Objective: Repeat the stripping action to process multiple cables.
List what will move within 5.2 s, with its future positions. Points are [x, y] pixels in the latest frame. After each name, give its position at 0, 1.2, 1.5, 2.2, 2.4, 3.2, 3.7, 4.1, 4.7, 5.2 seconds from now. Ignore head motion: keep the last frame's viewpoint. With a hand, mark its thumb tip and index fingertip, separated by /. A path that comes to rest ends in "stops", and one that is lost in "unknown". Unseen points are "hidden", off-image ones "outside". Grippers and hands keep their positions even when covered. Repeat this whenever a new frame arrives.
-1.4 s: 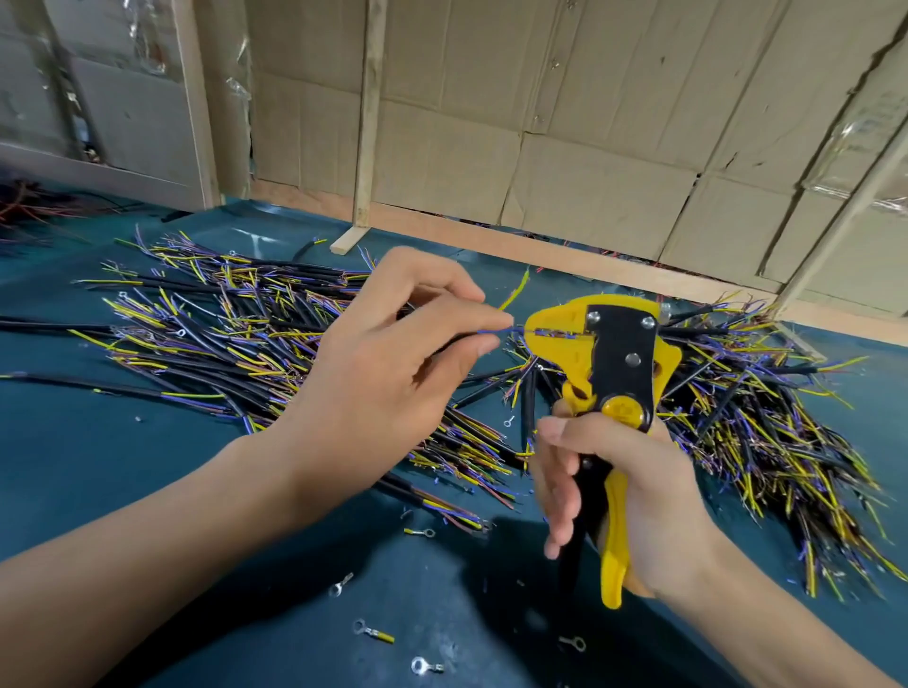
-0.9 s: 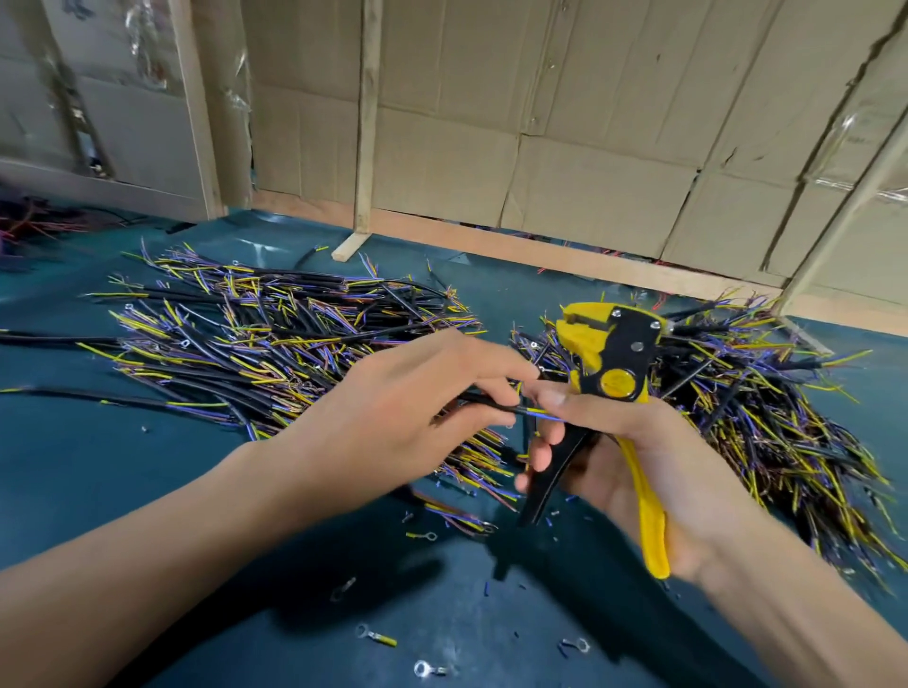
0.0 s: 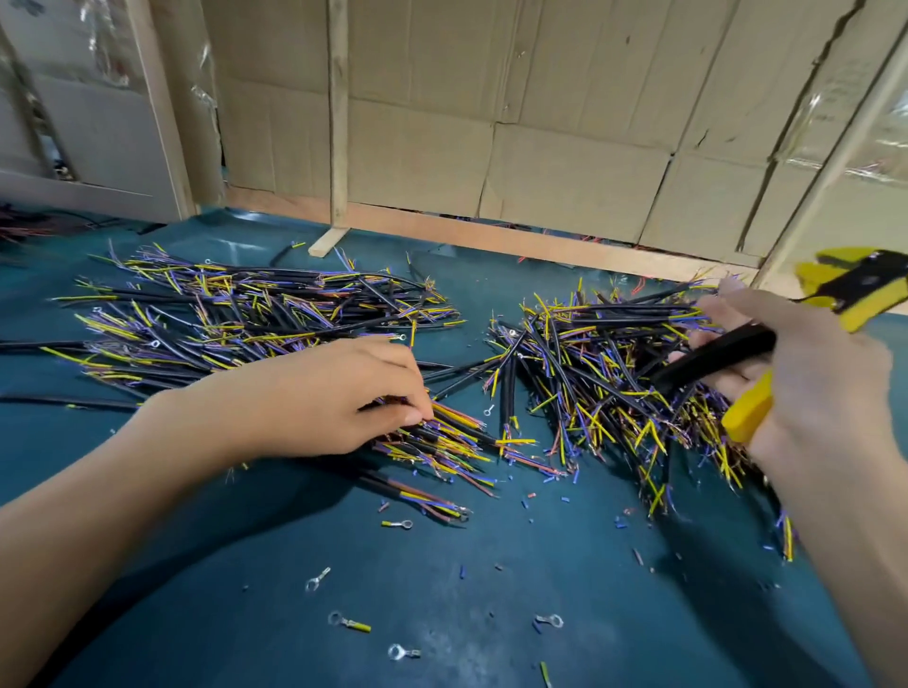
yellow and black wire stripper: [809, 312] [637, 350] [617, 355] [616, 347] [604, 353] [623, 351] [598, 361] [559, 380] [567, 380] [566, 382]
short black three-wire cable: hidden hidden [412, 418] [461, 383] [435, 396] [421, 416] [416, 390] [389, 356] [383, 364] [373, 360]
left hand: [417, 412]/[433, 420] [401, 412]/[429, 410] [413, 402]/[415, 414] [487, 389]/[495, 355] [492, 386]/[472, 413] [476, 367]/[480, 379] [466, 343]/[465, 345] [428, 297]/[437, 300] [443, 309]/[449, 306] [433, 309]/[438, 308]
right hand: [716, 298]/[727, 305] [571, 359]/[577, 339] [548, 366]/[553, 345] [521, 383]/[527, 358] [518, 379]/[528, 367] [528, 372]/[542, 347] [513, 384]/[519, 371] [502, 417]/[480, 433] [516, 406]/[489, 422] [517, 408]/[494, 420]

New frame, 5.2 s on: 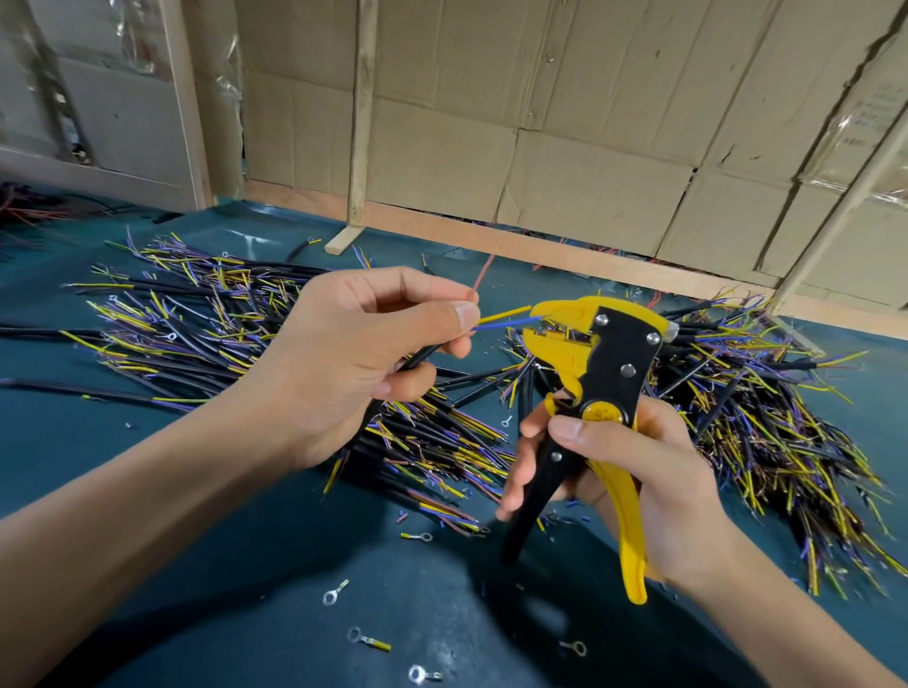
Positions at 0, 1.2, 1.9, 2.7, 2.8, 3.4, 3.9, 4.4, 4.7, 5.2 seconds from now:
yellow and black wire stripper: [602, 401] [606, 403] [613, 401] [609, 407] [606, 409] [595, 415] [605, 399] [599, 408] [592, 412] [625, 388]
short black three-wire cable: [404, 369] [406, 360] [402, 361] [398, 373] [397, 372] [391, 376] [440, 320] [423, 335] [418, 342] [448, 338]
left hand: [469, 320]/[472, 318] [473, 319]/[478, 318] [479, 310]/[479, 306] [478, 337]/[475, 304] [476, 339]/[474, 303] [469, 342]/[464, 301] [466, 326]/[459, 291] [464, 330]/[474, 323] [466, 334]/[478, 327] [460, 350]/[466, 363]
right hand: [550, 426]/[523, 436] [554, 437]/[529, 448] [553, 453]/[552, 471] [552, 461]/[547, 476] [549, 460]/[543, 474] [538, 466]/[524, 474] [554, 447]/[530, 449] [535, 458]/[522, 459] [539, 442]/[518, 468] [589, 370]/[550, 403]

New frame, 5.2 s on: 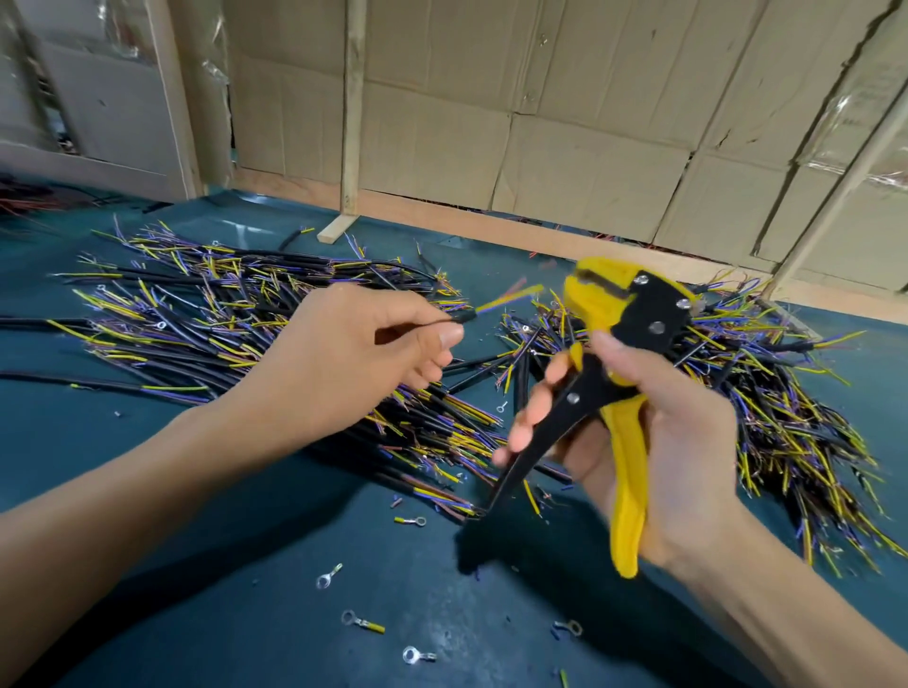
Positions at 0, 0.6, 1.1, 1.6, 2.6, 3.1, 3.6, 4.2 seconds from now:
yellow and black wire stripper: [619, 366] [597, 378] [802, 318] [757, 315] [594, 380] [615, 375] [656, 350] [609, 370]
short black three-wire cable: [440, 321] [453, 314] [684, 274] hidden hidden hidden hidden hidden
short black three-wire cable: hidden hidden hidden hidden [540, 446] [517, 463] [470, 447] [424, 411]
left hand: [453, 333]/[458, 346] [439, 279]/[455, 288] [416, 387]/[417, 380] [430, 379]/[428, 390] [485, 319]/[488, 310] [509, 381]/[514, 363] [503, 357]/[504, 351] [482, 328]/[487, 340]
right hand: [582, 349]/[543, 383] [499, 419]/[484, 399] [698, 306]/[707, 307] [655, 316]/[676, 327] [509, 419]/[512, 415] [524, 380]/[522, 370] [561, 377]/[563, 351] [509, 425]/[515, 395]

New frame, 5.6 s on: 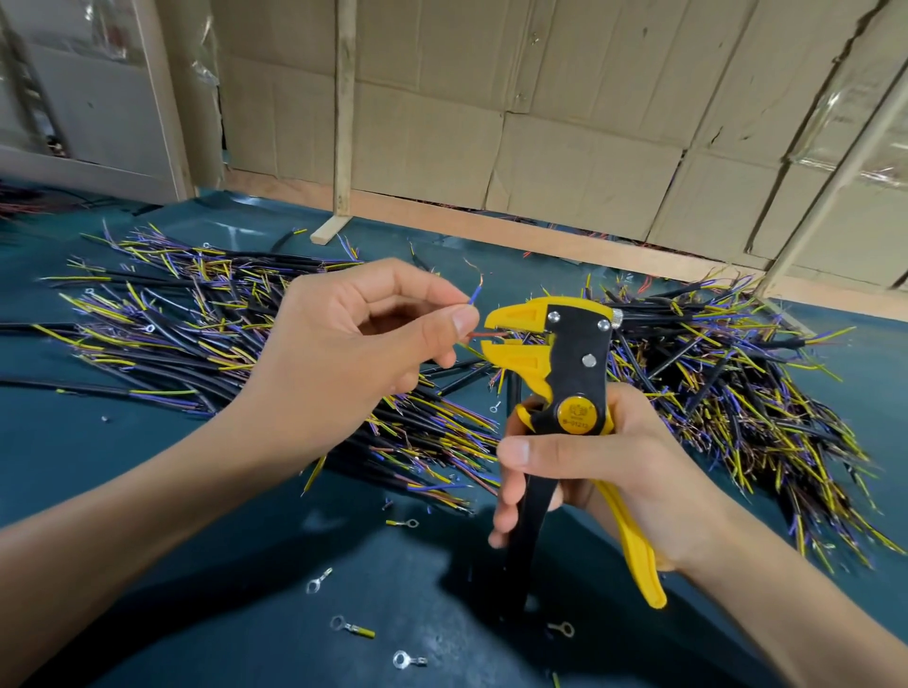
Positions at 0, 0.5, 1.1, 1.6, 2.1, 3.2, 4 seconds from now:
yellow and black wire stripper: [572, 400] [580, 401] [568, 398] [570, 402] [582, 385] [786, 320] [648, 324]
short black three-wire cable: [390, 372] [396, 374] [394, 342] [410, 348] [393, 331] hidden hidden
left hand: [469, 322]/[467, 316] [466, 318]/[465, 313] [445, 314]/[445, 307] [462, 343]/[460, 319] [442, 334]/[416, 283] [398, 380]/[430, 345] [421, 341]/[437, 338]
right hand: [491, 458]/[503, 464] [508, 462]/[528, 478] [502, 452]/[494, 463] [510, 462]/[516, 479] [527, 385]/[492, 408] [691, 305]/[700, 308] [561, 361]/[573, 355]

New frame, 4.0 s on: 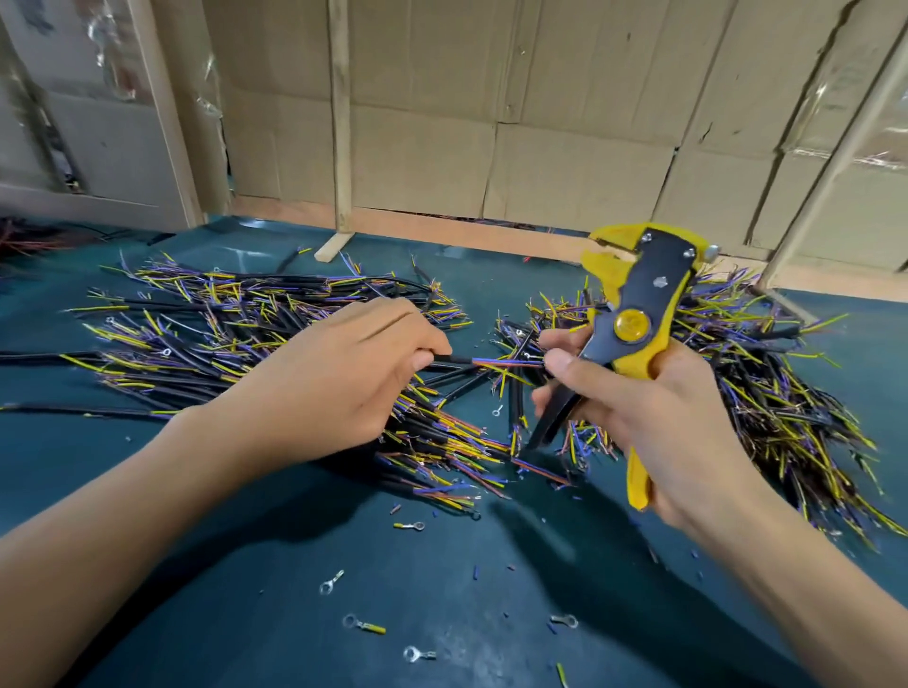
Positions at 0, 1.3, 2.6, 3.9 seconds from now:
yellow and black wire stripper: [633, 322] [587, 347] [648, 317] [701, 324]
short black cable with ring terminal: [447, 360] [438, 302] [485, 380] hidden
left hand: [419, 350]/[435, 347] [463, 342]/[467, 323] [472, 392]/[494, 364] [362, 279]/[370, 289]
right hand: [553, 362]/[563, 356] [504, 406]/[519, 382] [549, 372]/[570, 347] [609, 338]/[638, 338]

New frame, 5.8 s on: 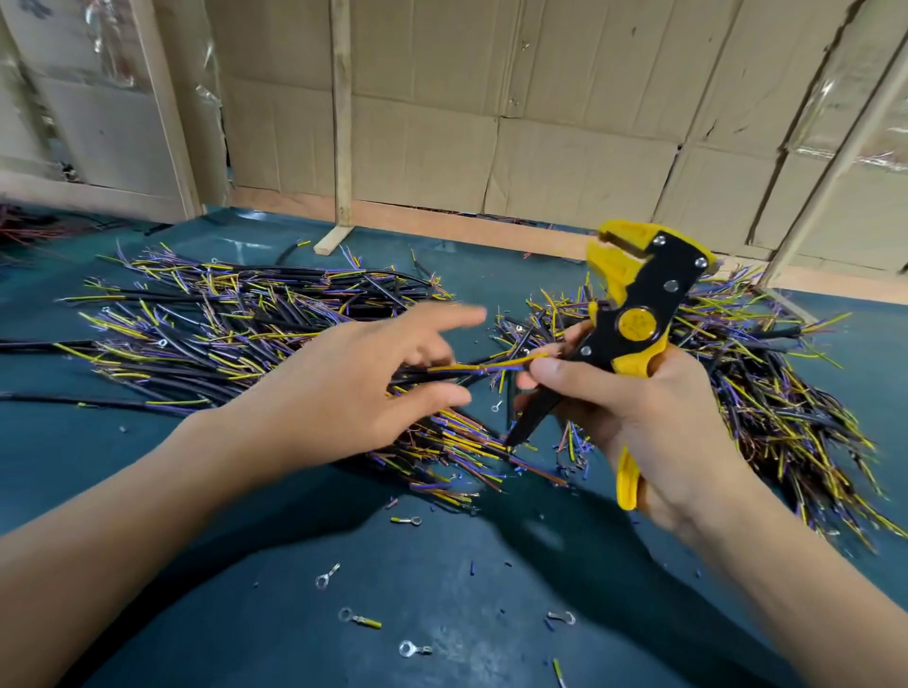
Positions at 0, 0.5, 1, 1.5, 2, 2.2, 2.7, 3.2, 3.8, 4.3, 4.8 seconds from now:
yellow and black wire stripper: [637, 321] [652, 317] [646, 316] [620, 328] [609, 331] [596, 336] [587, 341] [572, 356] [564, 380] [561, 379] [570, 377]
short black three-wire cable: [418, 373] [471, 350] [476, 334] [441, 349] [449, 348] [451, 356] [431, 363] [415, 386] [353, 398] stops
left hand: [464, 396]/[489, 318] [441, 357]/[457, 333] [448, 323]/[464, 307] [472, 347]/[484, 327] [485, 337]/[475, 351] [485, 338]/[471, 349] [456, 311]/[457, 342] [464, 338]/[464, 346] [439, 353]/[423, 349] [433, 341]/[420, 349] [435, 345]/[421, 353]
right hand: [537, 376]/[555, 347] [556, 352]/[572, 331] [553, 369]/[561, 342] [539, 379]/[540, 348] [520, 394]/[527, 360] [509, 404]/[516, 364] [497, 410]/[507, 378] [485, 429]/[489, 394] [528, 455]/[510, 413] [519, 465]/[513, 458] [514, 453]/[528, 444]

